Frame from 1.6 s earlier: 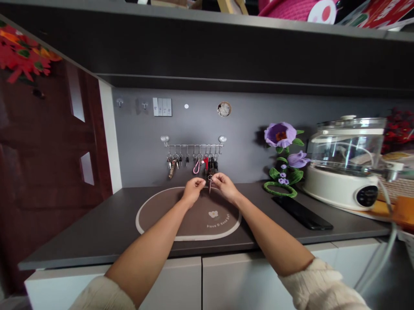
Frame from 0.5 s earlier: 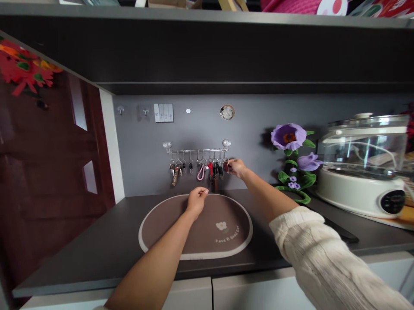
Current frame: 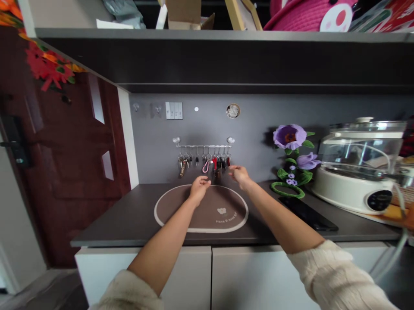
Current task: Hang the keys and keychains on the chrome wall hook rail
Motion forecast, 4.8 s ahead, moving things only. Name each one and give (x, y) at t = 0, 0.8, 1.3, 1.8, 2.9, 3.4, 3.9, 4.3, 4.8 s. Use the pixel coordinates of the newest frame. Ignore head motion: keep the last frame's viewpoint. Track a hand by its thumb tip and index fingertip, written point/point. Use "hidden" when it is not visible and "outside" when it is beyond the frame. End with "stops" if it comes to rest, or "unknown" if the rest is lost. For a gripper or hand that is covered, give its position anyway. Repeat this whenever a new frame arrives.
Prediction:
keys with brown leather strap: (182, 168) (182, 168) (182, 168) hidden (183, 195) (171, 199) stops
silver keys with small pale charm: (186, 163) (186, 163) (186, 163) (189, 159) hidden (177, 193) stops
black-headed keys on ring: (197, 160) (197, 160) (197, 160) hidden (186, 187) (184, 193) stops
keychain with pink loop strap: (206, 165) (206, 165) (206, 165) (206, 165) (206, 165) (206, 165) (207, 160) (206, 154) (204, 200)
small silver key ring: (212, 162) (212, 162) (212, 162) (212, 162) (212, 162) (212, 162) (207, 157) (202, 152) (196, 201)
key bunch with red and black fobs: (219, 164) (219, 164) (219, 164) (216, 161) (222, 187) (218, 197) stops
left hand: (211, 182)/(208, 178) (190, 220)/(178, 184) (184, 169)/(173, 162) (200, 156)/(188, 156) (186, 184)/(186, 183) (183, 188)/(179, 186) (180, 186)/(175, 187) (177, 184)/(175, 186) (177, 173)/(173, 179)
right hand: (229, 169)/(230, 167) (220, 216)/(235, 182) (227, 169)/(242, 158) (209, 161)/(231, 157) (216, 184)/(219, 182) (209, 182)/(217, 179) (205, 160)/(208, 158) (203, 151)/(203, 150) (185, 181)/(192, 182)

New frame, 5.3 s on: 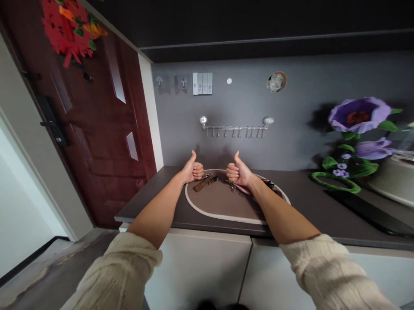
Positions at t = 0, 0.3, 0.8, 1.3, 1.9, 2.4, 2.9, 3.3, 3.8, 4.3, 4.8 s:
keys with brown leather strap: (201, 184) (201, 184) (201, 184) (201, 184) (202, 183) (211, 178) (209, 166) (210, 164) (209, 150) (207, 147) (209, 150)
left hand: (193, 152)/(194, 168) (199, 152)/(197, 166) (207, 170)/(208, 169) (208, 173)/(209, 173) (207, 171)/(208, 172) (209, 164)/(208, 166) (207, 157)/(207, 159) (208, 156)/(207, 157) (202, 155)/(203, 157) (201, 158)/(202, 160) (200, 158)/(202, 160)
right hand: (238, 152)/(238, 169) (232, 149)/(231, 164) (215, 172)/(214, 173) (213, 175)/(214, 177) (212, 172)/(212, 173) (212, 162)/(212, 162) (211, 158)/(211, 159) (211, 157)/(212, 158) (212, 143)/(213, 144) (210, 138)/(209, 137) (210, 141)/(210, 142)

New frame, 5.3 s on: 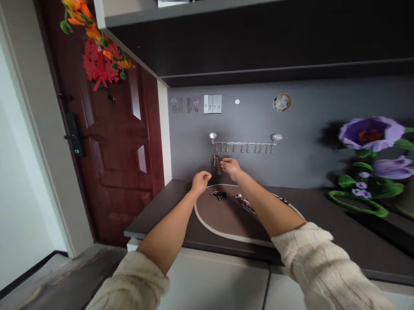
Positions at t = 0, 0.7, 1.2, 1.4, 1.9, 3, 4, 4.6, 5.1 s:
silver keys with small pale charm: (214, 193) (214, 193) (214, 193) (216, 193) (216, 188) (219, 185) (226, 168) (222, 158) (223, 161)
left hand: (210, 176)/(212, 176) (213, 189)/(215, 189) (213, 190)/(214, 192) (214, 188)/(214, 191) (213, 180)/(215, 182) (217, 175)/(218, 175) (216, 180)/(218, 182) stops
right hand: (221, 163)/(222, 160) (224, 189)/(222, 188) (224, 189)/(221, 190) (223, 189)/(221, 189) (223, 187)/(220, 187) (220, 180)/(221, 181) (229, 161)/(229, 161) (224, 154)/(224, 152) (225, 158)/(225, 156)

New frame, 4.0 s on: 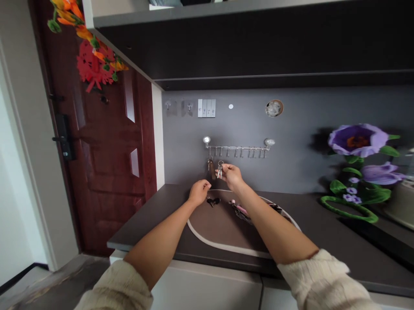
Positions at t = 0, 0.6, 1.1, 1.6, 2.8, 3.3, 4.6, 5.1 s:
silver keys with small pale charm: (219, 172) (215, 162) stops
small black-headed key: (211, 201) (211, 201) (211, 201) (211, 201) (211, 201) (209, 195) (214, 190) (221, 180)
left hand: (209, 185)/(211, 187) (208, 184)/(209, 186) (207, 184)/(208, 186) (206, 185)/(207, 187) (207, 194)/(207, 196) (207, 188)/(207, 190) (213, 183)/(213, 183) (213, 184)/(213, 186)
right hand: (222, 165)/(222, 165) (218, 158)/(218, 156) (219, 162)/(218, 160) (220, 170)/(220, 167) (215, 198)/(213, 199) (215, 199)/(212, 198) (215, 184)/(215, 185) (223, 173)/(223, 176)

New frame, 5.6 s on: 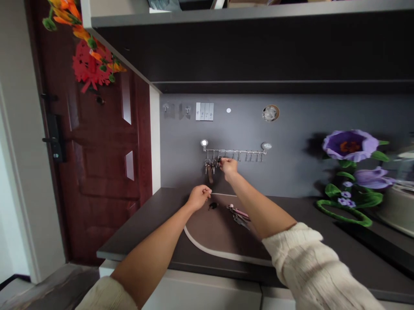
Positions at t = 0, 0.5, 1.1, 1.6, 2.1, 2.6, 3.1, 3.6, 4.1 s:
black-headed keys on ring: (213, 206) (213, 206) (213, 206) (213, 206) (213, 208) (210, 205) (214, 197) stops
left hand: (211, 190)/(211, 194) (209, 190)/(209, 193) (210, 193)/(210, 194) (212, 201)/(214, 199) (215, 202)/(216, 205) (212, 195)/(213, 197) (211, 192)/(212, 193) (213, 189)/(213, 190) (215, 190)/(215, 190)
right hand: (222, 159)/(220, 159) (220, 161)/(218, 163) (220, 174)/(219, 172) (220, 202)/(218, 201) (220, 204)/(217, 202) (220, 204)/(217, 201) (218, 199)/(216, 196) (215, 192)/(215, 192) (217, 190)/(217, 190)

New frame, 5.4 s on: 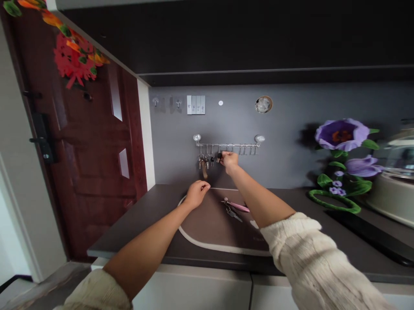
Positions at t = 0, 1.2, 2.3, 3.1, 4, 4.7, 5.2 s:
keychain with pink loop strap: (237, 207) (237, 207) (230, 205) (229, 200) (233, 194) (234, 170) (229, 167)
left hand: (209, 186)/(211, 188) (218, 189)/(219, 190) (219, 197)/(219, 197) (220, 185)/(220, 183) (226, 178)/(225, 177) (219, 179)/(221, 183) (214, 177)/(217, 181)
right hand: (223, 152)/(221, 153) (229, 180)/(227, 179) (226, 196)/(225, 196) (224, 188)/(224, 189) (229, 182)/(229, 184) (233, 159)/(234, 159) (229, 161)/(229, 158)

